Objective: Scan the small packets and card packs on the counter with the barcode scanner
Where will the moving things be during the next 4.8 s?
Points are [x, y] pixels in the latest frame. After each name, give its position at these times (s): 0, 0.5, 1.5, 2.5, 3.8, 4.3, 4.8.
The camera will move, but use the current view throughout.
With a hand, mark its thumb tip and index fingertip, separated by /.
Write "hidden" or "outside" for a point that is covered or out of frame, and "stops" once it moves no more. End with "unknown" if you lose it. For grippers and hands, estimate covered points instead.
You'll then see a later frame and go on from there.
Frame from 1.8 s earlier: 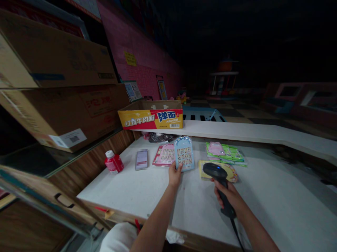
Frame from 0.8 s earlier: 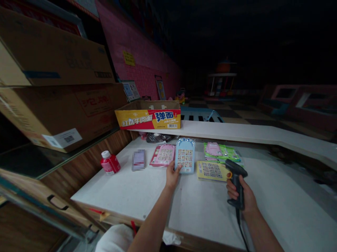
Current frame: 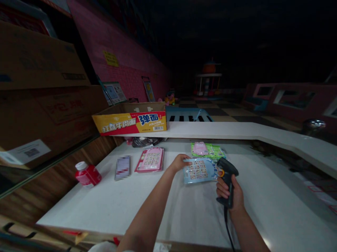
black barcode scanner: [227, 178] [227, 178] [226, 179] [214, 183] [220, 180] [227, 178] [228, 178]
light pink card pack: [151, 158] [151, 158] [152, 160] [169, 158] hidden [182, 156] [202, 171]
left hand: [193, 164]/[192, 161] [198, 183]/[194, 171] [156, 169]/[142, 164] [166, 167]/[165, 164] unknown
right hand: [231, 174]/[222, 176] [231, 174]/[224, 180] [228, 176]/[223, 180] [211, 179]/[207, 182] [221, 176]/[213, 179] [230, 176]/[222, 179] [232, 174]/[224, 178]

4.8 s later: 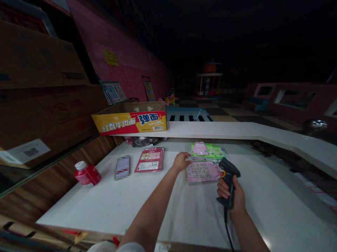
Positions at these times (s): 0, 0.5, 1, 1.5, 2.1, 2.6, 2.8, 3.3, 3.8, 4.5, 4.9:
black barcode scanner: [229, 178] [228, 179] [227, 181] [226, 182] [226, 182] [225, 182] [224, 182] [206, 183] [204, 184] [226, 179] [228, 178]
light pink card pack: [202, 172] [201, 170] [194, 176] [194, 176] [194, 176] [194, 176] [194, 176] [194, 176] [194, 176] [194, 176] hidden
red card pack: [150, 160] [150, 160] [150, 160] [152, 162] [152, 163] [160, 155] [172, 151] [173, 152] [173, 153] [177, 153] [197, 167]
left hand: [193, 162]/[192, 158] [194, 180]/[191, 173] [179, 174]/[178, 167] [150, 170]/[137, 164] [144, 172]/[138, 172] [157, 167]/[155, 165] [166, 165]/[165, 162] [167, 165]/[167, 161] [167, 165]/[166, 161] [169, 165]/[167, 163] [184, 155]/[183, 157]
right hand: [232, 175]/[224, 179] [232, 175]/[224, 179] [229, 178]/[224, 182] [227, 179]/[221, 181] [227, 179]/[220, 181] [227, 179]/[220, 181] [224, 178]/[218, 182] [200, 181]/[200, 181] [197, 182]/[200, 185] [229, 176]/[222, 180] [233, 177]/[224, 177]

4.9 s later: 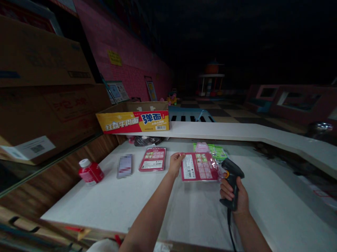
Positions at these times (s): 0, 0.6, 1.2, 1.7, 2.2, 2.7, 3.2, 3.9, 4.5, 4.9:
black barcode scanner: [232, 178] [232, 178] [231, 179] [231, 181] [230, 181] [230, 181] [214, 185] [211, 184] [229, 180] [230, 180]
red card pack: [200, 167] [205, 172] [202, 174] stops
red card pack: [153, 159] [153, 159] [153, 159] [153, 160] [154, 162] [166, 152] [169, 154] [167, 154] [178, 152] [200, 164]
left hand: [186, 154]/[185, 157] [200, 180]/[195, 166] [191, 174]/[186, 164] [155, 167]/[143, 167] [152, 166]/[146, 168] [166, 165]/[164, 162] [169, 165]/[168, 163] [169, 165]/[167, 162] [171, 162]/[170, 160] [186, 151]/[186, 155]
right hand: [236, 178]/[227, 177] [236, 177]/[226, 177] [234, 178]/[226, 179] [233, 178]/[226, 180] [233, 178]/[226, 181] [233, 178]/[226, 182] [209, 181]/[208, 187] [205, 180]/[206, 191] [233, 179]/[224, 178] [236, 181]/[225, 179]

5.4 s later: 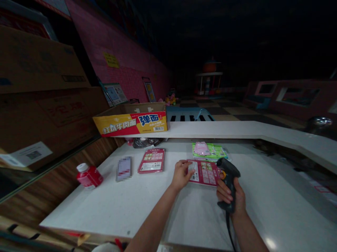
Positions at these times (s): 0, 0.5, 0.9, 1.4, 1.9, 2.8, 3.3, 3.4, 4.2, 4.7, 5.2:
black barcode scanner: [228, 179] [226, 180] [221, 182] [216, 183] [215, 183] [201, 192] [208, 188] [213, 185] [233, 181] [230, 180] [229, 181]
red card pack: [203, 172] [202, 172] [196, 176] [196, 176] [196, 176] [196, 176] [196, 176] [196, 176] [196, 176] hidden hidden
red card pack: [152, 160] [152, 160] [152, 160] [153, 162] [158, 161] [167, 156] [167, 156] [166, 156] [193, 167] [203, 172] [204, 172]
left hand: [194, 171]/[192, 163] [202, 187]/[197, 172] [157, 167]/[152, 163] [149, 169]/[140, 166] [158, 170]/[155, 169] [163, 169]/[163, 168] unknown
right hand: [234, 178]/[224, 177] [230, 177]/[222, 180] [224, 180]/[216, 183] [217, 181]/[209, 183] [216, 181]/[209, 182] [193, 191]/[197, 195] [199, 187]/[203, 188] [206, 183]/[207, 183] [238, 181]/[227, 180] [235, 179]/[228, 187] [233, 179]/[224, 181]

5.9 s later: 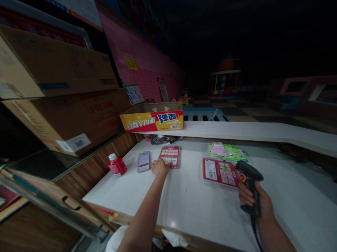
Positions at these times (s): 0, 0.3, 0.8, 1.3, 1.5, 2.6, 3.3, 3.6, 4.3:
black barcode scanner: [250, 182] [249, 182] [249, 183] [249, 181] [248, 184] [225, 191] [244, 179] [251, 180] [252, 179]
red card pack: [170, 157] [170, 157] [171, 158] [170, 157] [173, 153] [186, 151] [188, 150] [197, 157] [218, 170]
left hand: [170, 163]/[161, 162] [168, 164]/[160, 161] [164, 164]/[160, 165] [165, 161]/[163, 162] [173, 166]/[169, 163] [182, 163]/[179, 162] [182, 163]/[181, 161] [181, 157]/[181, 159] [209, 165]/[206, 157]
right hand: [252, 181]/[243, 181] [252, 181]/[243, 181] [253, 182]/[243, 181] [252, 181]/[244, 184] [249, 182]/[242, 184] [217, 189]/[218, 190] [247, 177]/[237, 178] [256, 179]/[243, 178] [259, 179]/[244, 178]

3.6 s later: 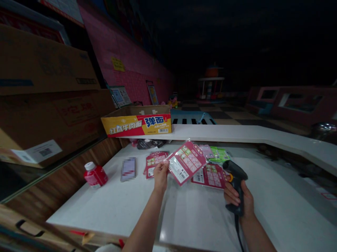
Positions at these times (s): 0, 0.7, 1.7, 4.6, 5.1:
black barcode scanner: [235, 182] [236, 181] [234, 183] [223, 184] [237, 183]
red card pack: [185, 162] [206, 174] stops
red card pack: [155, 164] [155, 164] [159, 164] [172, 157] [176, 155]
left hand: [169, 163]/[169, 164] [197, 169]/[194, 161] [161, 170]/[152, 168] [168, 168]/[168, 166] [171, 165]/[169, 162]
right hand: [240, 181]/[229, 180] [242, 181]/[230, 180] [238, 182]/[229, 183] [221, 182]/[217, 185] [240, 181]/[230, 181]

